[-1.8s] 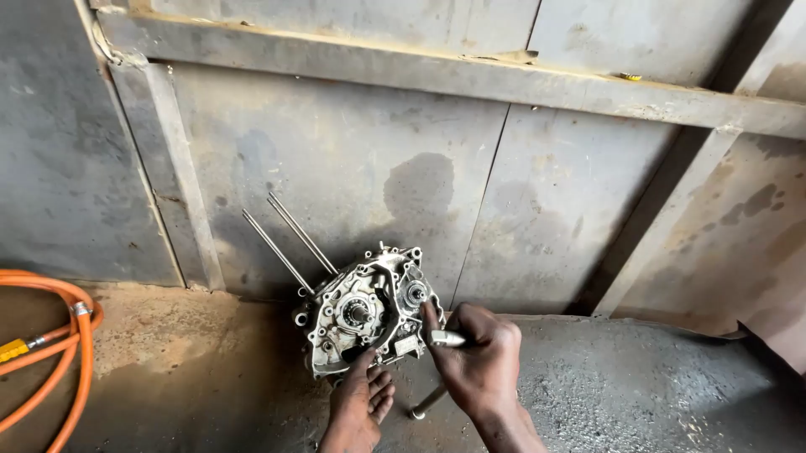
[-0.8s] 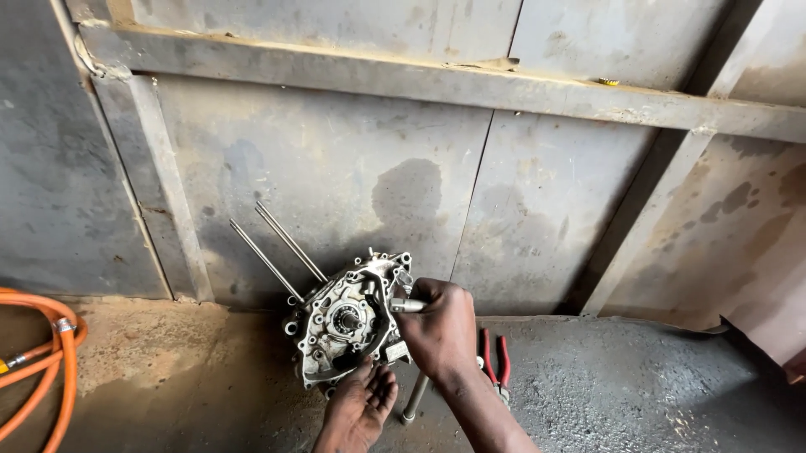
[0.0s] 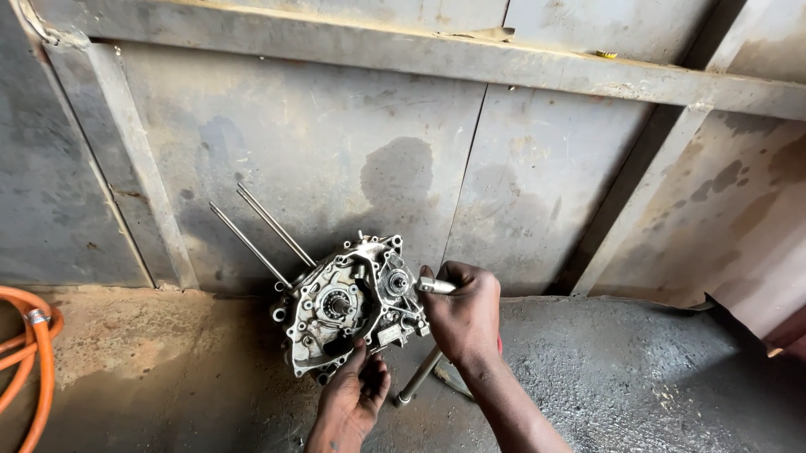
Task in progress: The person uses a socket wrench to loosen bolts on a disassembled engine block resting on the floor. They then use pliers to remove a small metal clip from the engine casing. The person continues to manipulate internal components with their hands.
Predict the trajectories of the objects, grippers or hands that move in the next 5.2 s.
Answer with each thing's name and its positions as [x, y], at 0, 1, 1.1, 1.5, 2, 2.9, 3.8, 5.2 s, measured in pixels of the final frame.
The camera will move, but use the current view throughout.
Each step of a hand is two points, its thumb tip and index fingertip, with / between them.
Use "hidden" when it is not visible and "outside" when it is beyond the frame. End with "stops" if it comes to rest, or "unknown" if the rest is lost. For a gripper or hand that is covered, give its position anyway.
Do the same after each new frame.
L-shaped metal socket wrench: [427, 365] [422, 367] [421, 368] [416, 370] [418, 370] [424, 373] [417, 373] [410, 376]
left hand: [363, 344]/[370, 354] [357, 352]/[371, 355] [358, 345]/[369, 354] [355, 347]/[373, 354] [358, 355]/[375, 351] [360, 353]/[364, 352] [350, 380]/[360, 375] [371, 375]/[370, 392]
right hand: [424, 272]/[448, 305] [412, 270]/[434, 306] [406, 271]/[433, 308] [401, 275]/[424, 310] [404, 277]/[426, 312] [420, 276]/[441, 312] [400, 278]/[423, 313] [393, 285]/[416, 313]

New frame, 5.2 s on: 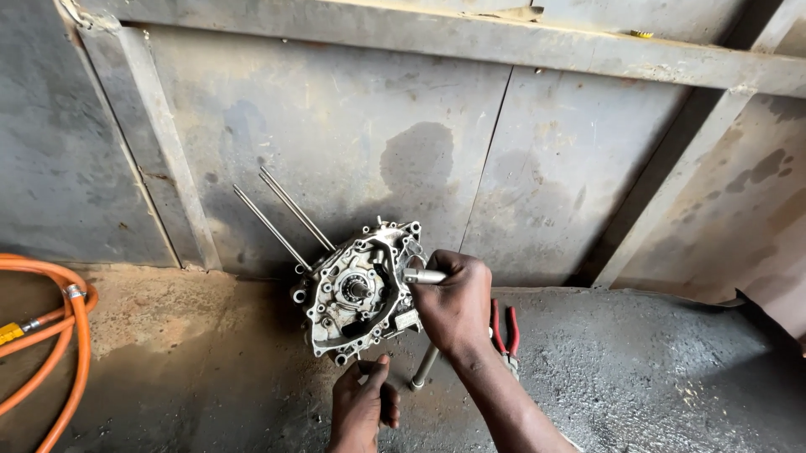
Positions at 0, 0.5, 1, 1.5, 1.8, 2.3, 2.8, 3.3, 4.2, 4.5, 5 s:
left hand: [389, 358]/[388, 374] [386, 349]/[393, 372] [379, 366]/[384, 365] [380, 372]/[390, 363] [385, 373]/[393, 376] [370, 374]/[371, 374] [373, 376]/[373, 366] [382, 379]/[381, 371] [393, 379]/[396, 372] [390, 368]/[393, 364] [398, 366]/[394, 358]
right hand: [414, 268]/[437, 296] [420, 265]/[440, 297] [428, 261]/[453, 297] [428, 259]/[453, 297] [432, 256]/[449, 295] [427, 257]/[447, 294] [424, 258]/[446, 295] [428, 257]/[449, 294] [413, 261]/[431, 293] [410, 256]/[434, 292] [422, 252]/[445, 289]

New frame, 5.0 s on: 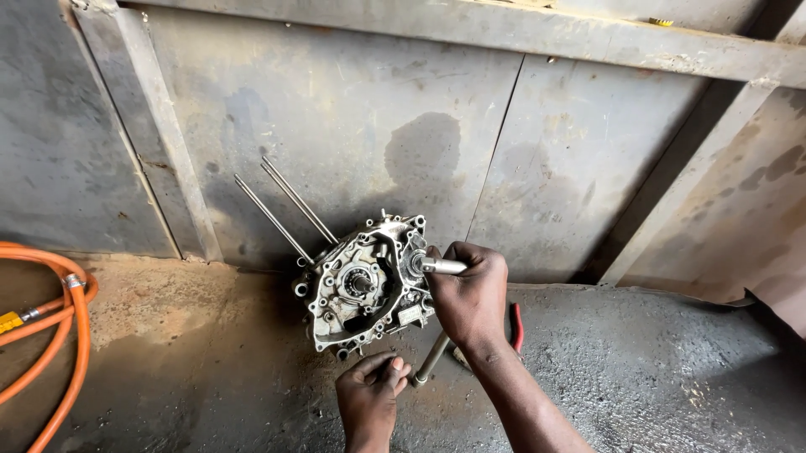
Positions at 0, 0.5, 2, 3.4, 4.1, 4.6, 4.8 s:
L-shaped metal socket wrench: [436, 351] [438, 351] [502, 342] [494, 284] [463, 297] [469, 296] [470, 297]
left hand: [401, 363]/[397, 354] [400, 363]/[400, 359] [457, 348]/[455, 324] [444, 302]/[445, 300] [326, 222]/[270, 228] [342, 239]/[297, 227] [342, 242]/[295, 228]
right hand: [429, 248]/[452, 286] [429, 249]/[450, 288] [502, 242]/[524, 281] [523, 213]/[529, 236] [513, 200]/[527, 284] [506, 225]/[514, 285] [502, 236]/[521, 286]

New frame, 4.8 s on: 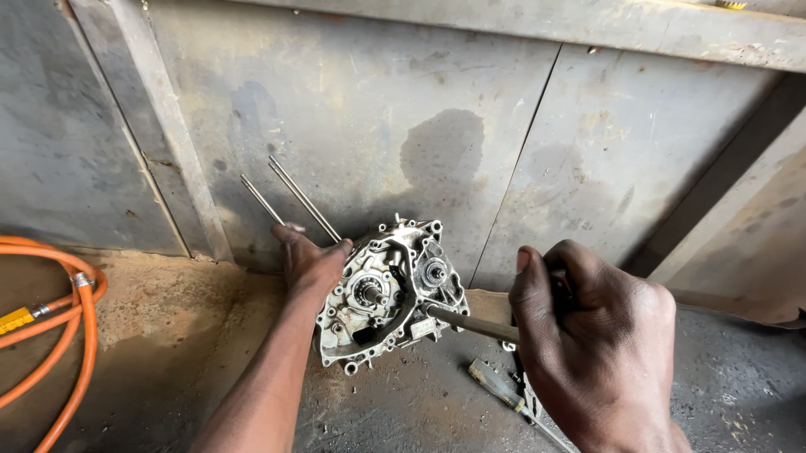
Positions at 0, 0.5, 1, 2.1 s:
L-shaped metal socket wrench: [485, 327] [500, 338] [498, 331] hidden
right hand: [526, 259]/[546, 317] [528, 250]/[557, 329] [561, 244]/[587, 323] [564, 240]/[531, 296]

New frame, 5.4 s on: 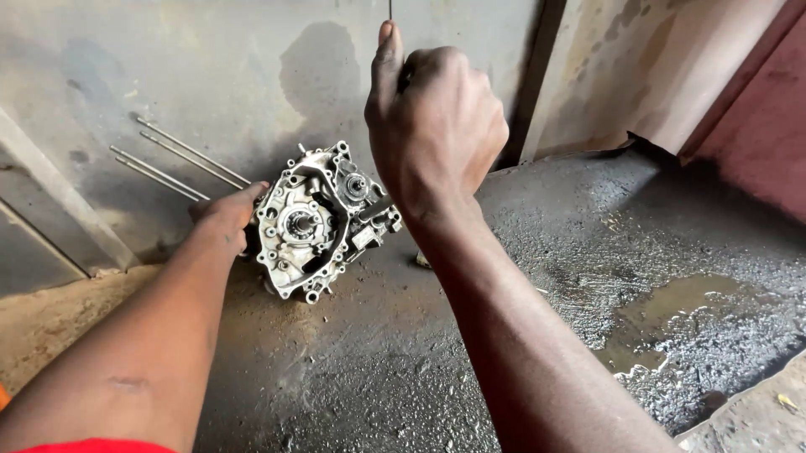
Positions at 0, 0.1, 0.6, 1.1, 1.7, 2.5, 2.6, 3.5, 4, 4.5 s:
L-shaped metal socket wrench: [380, 206] [377, 207] [362, 213] [367, 203] [375, 199] hidden hidden [373, 146] [437, 133] [432, 83]
left hand: [270, 186]/[220, 220] [264, 188]/[236, 215] [263, 186]/[247, 211] [262, 183]/[252, 207] [258, 185]/[252, 207] [261, 178]/[253, 201] [249, 183]/[240, 209] [245, 194]/[224, 173] [405, 156]/[429, 150] [426, 116]/[419, 122]
right hand: [389, 26]/[403, 117] [390, 30]/[399, 119] [369, 51]/[390, 123] [390, 27]/[397, 108] [410, 50]/[419, 135] [142, 176]/[182, 225] [159, 153]/[205, 200] [313, 115]/[374, 156] [451, 151]/[409, 128] [483, 63]/[449, 51]

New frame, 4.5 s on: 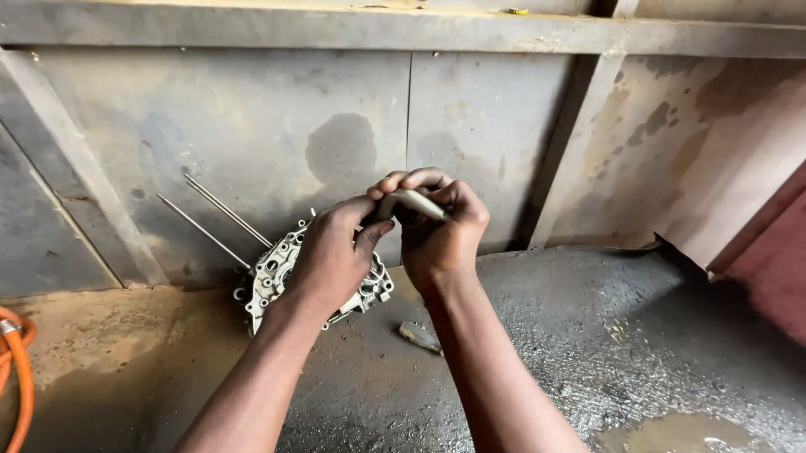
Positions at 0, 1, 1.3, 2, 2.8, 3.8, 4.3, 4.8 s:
L-shaped metal socket wrench: [397, 201] [388, 234] [386, 245] [404, 238] [387, 205] [323, 217] [368, 200] [342, 205]
left hand: [392, 223]/[388, 226] [383, 248]/[375, 251] [386, 238]/[375, 250] [391, 244]/[404, 231] [402, 235]/[395, 253] [396, 232]/[378, 244] [393, 225]/[386, 236] [369, 227]/[356, 233]
right hand: [435, 196]/[409, 182] [299, 256]/[324, 264] [424, 190]/[404, 257] [462, 189]/[403, 231] [345, 153]/[363, 177] [318, 220]/[336, 224] [315, 108]/[328, 157] [369, 136]/[349, 144]

